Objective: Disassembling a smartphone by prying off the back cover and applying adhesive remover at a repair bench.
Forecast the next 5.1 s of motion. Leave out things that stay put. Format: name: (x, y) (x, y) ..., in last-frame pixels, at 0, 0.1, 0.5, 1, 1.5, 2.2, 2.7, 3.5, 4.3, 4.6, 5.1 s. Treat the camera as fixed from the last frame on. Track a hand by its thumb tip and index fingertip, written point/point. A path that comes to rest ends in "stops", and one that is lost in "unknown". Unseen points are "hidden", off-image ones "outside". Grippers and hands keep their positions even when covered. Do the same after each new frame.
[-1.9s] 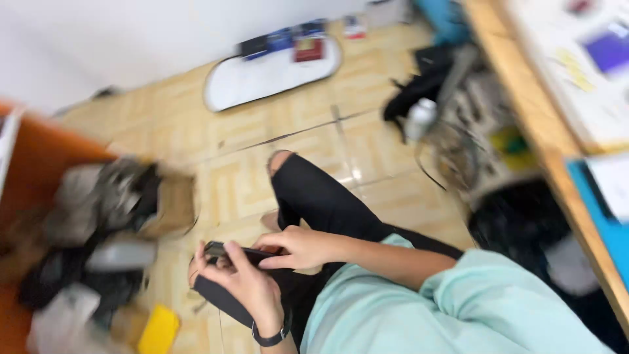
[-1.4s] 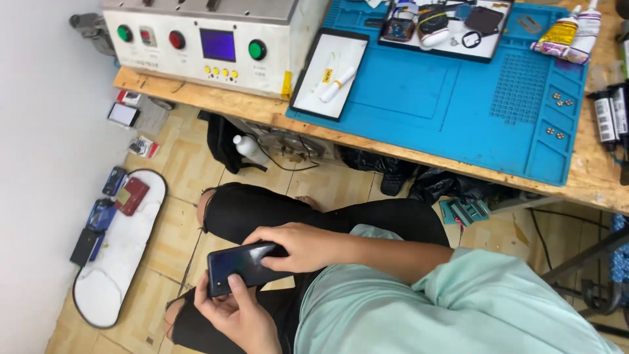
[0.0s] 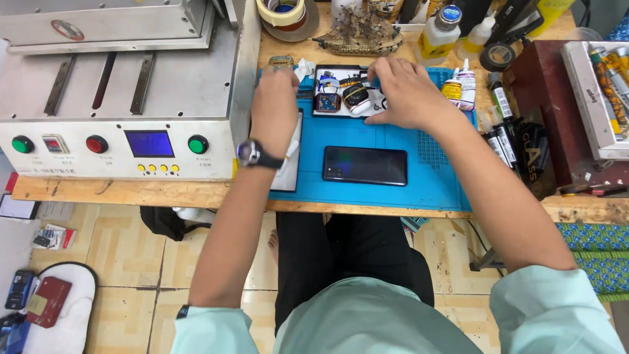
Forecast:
black smartphone: (365, 165) (365, 165) (365, 165) (365, 165) (365, 165) (365, 165) (365, 165) (365, 165) (370, 165) (374, 170) (375, 175)
bunch of yellow and purple glue tubes: (459, 88) (459, 88) (459, 88) (459, 88) (459, 88) (456, 78) (503, 54) (474, 75) (489, 84) stops
small dark metal pry tool: hidden hidden hidden hidden hidden hidden hidden hidden (426, 155) (412, 139) (384, 148)
left hand: (289, 91)/(295, 90) (289, 90)/(295, 89) (299, 98)/(297, 90) (299, 94)/(301, 89) (305, 93)/(305, 88) (302, 95)/(298, 93) (300, 96)/(295, 87) (291, 74)/(290, 77) (372, 178)/(361, 135) (372, 174)/(367, 143) (371, 173)/(366, 152)
right hand: (367, 123)/(374, 81) (370, 122)/(373, 73) (392, 183)/(391, 147) (411, 196)/(404, 177) (425, 192)/(419, 181) (438, 91)/(473, 66) (488, 69)/(519, 48) (473, 81)/(490, 59) (428, 167)/(428, 159) (416, 151)/(414, 147) (393, 159)/(388, 155)

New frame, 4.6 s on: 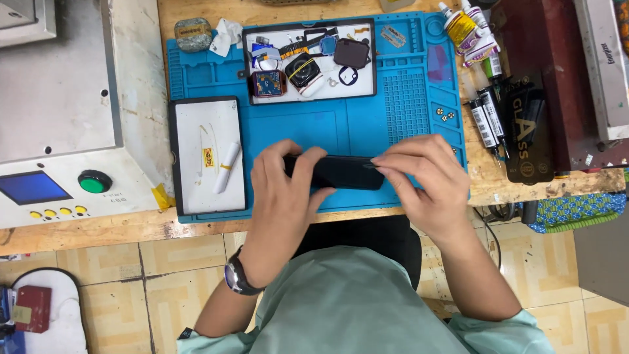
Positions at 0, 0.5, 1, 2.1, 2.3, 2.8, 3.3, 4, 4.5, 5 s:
small dark metal pry tool: (371, 165) (343, 175) (345, 175) (343, 169) (345, 169) (343, 168) (410, 85) (403, 42) stops
left hand: (331, 186)/(318, 155) (329, 184)/(318, 165) (328, 183)/(317, 165) (330, 185)/(320, 175) (329, 183)/(325, 176) (356, 191)/(326, 174) (392, 187)/(329, 166) (395, 186)/(358, 180) (392, 189)/(373, 187) (392, 189)/(378, 188)
right hand: (380, 165)/(376, 160) (353, 170)/(346, 168) (351, 173)/(348, 169) (349, 168)/(346, 164) (349, 171)/(347, 167) (350, 172)/(348, 168) (419, 91)/(412, 85) (411, 159)/(403, 156) (457, 86)/(454, 75) (432, 77)/(439, 70)

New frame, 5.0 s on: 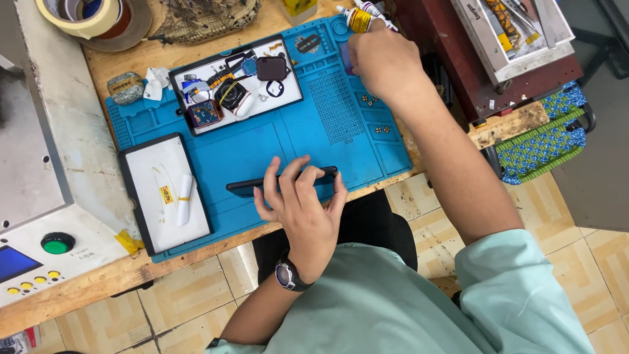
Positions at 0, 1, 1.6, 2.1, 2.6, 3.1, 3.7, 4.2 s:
thin purple plastic pick: hidden (343, 150) (329, 162) (327, 161) (326, 161) (326, 162) (321, 161) (317, 155)
left hand: (336, 175)/(320, 177) (337, 174)/(322, 177) (334, 171)/(319, 168) (334, 169)/(319, 167) (335, 167)/(317, 169) (334, 169)/(317, 170) (334, 167)/(315, 167) (333, 167)/(312, 167)
right hand: (354, 69)/(358, 61) (354, 142)/(350, 141) (337, 158)/(332, 152) (335, 153)/(332, 152) (332, 153)/(329, 151) (330, 156)/(327, 153) (322, 156)/(320, 159) (317, 157)/(305, 148)

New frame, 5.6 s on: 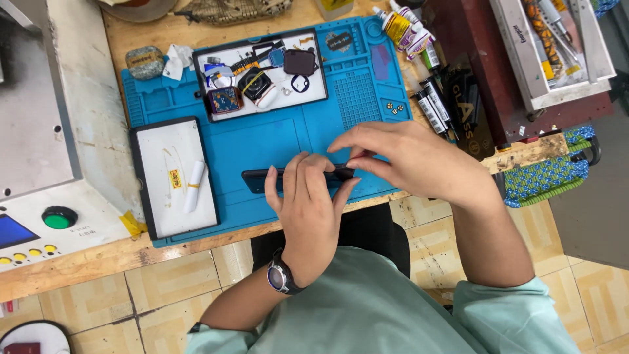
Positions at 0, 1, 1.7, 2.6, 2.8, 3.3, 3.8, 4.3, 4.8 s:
small dropper bottle with yellow label: hidden outside (384, 194) (420, 154) (388, 76) (353, 71) stops
left hand: (355, 176)/(327, 171) (342, 194)/(322, 158) (334, 198)/(322, 151) (337, 193)/(323, 155) (340, 191)/(323, 155) (316, 162)/(322, 167) (326, 160)/(325, 161) stops
right hand: (349, 165)/(334, 152) outside (370, 198)/(394, 173) (399, 162)/(420, 131) (371, 94)/(401, 64) (375, 125)/(376, 102) (345, 160)/(344, 150) (346, 164)/(346, 162) (346, 165)/(349, 162)

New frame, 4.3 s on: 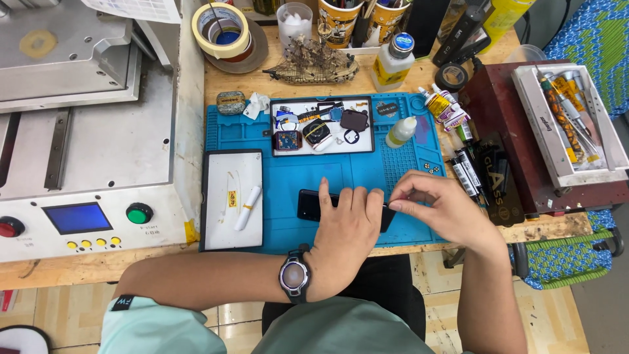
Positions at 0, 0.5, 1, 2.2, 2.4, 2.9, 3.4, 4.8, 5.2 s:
black smartphone: (346, 210) (345, 210) (346, 210) (348, 209) (348, 209) (346, 211) (343, 211) (350, 198) (341, 197)
thin purple plastic pick: (387, 205) (388, 204) (389, 206) (396, 211) (395, 214) (391, 223) (386, 229) (374, 201) (363, 201)
left hand: (370, 202)/(374, 201) (369, 201)/(373, 203) (368, 203)/(374, 201) (370, 213)/(377, 201) (370, 207)/(376, 201) (374, 228)/(376, 199) (369, 233)/(373, 197) (375, 206)/(356, 197) (361, 204)/(345, 194)
right hand: (391, 207)/(391, 205) (391, 208)/(394, 206) (391, 211)/(397, 208) (397, 216)/(405, 215) (394, 219)/(404, 219) (392, 226)/(398, 226) (391, 233)/(393, 225) (384, 200)/(398, 199) (365, 205)/(383, 203)

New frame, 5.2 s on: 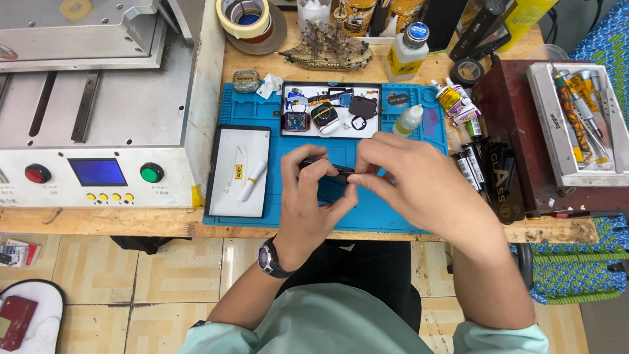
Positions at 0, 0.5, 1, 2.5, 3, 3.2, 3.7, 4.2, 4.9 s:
black smartphone: (329, 171) (329, 176) (334, 180) (334, 185) (334, 184) (334, 182) (314, 170) (305, 170) (296, 166)
thin purple plastic pick: (349, 175) (352, 177) hidden hidden hidden hidden (337, 176) (327, 174) (318, 169)
small dropper bottle with yellow label: (408, 121) (408, 121) (408, 121) (408, 121) (408, 121) (408, 121) (408, 121) (409, 119) (339, 216)
left hand: (350, 180)/(333, 167) (347, 182)/(332, 173) (344, 190)/(332, 178) (353, 187)/(335, 191) (353, 185)/(335, 189) (352, 183)/(334, 187) (308, 159)/(287, 158) (296, 156)/(270, 155) (287, 153)/(262, 151)
right hand: (350, 179)/(368, 178) (358, 182)/(357, 181) (358, 194)/(358, 190) (351, 200)/(353, 199) (350, 201)/(353, 198) (350, 200)/(354, 199) (395, 145)/(405, 133) (393, 123)/(414, 112) (325, 227)/(334, 196)

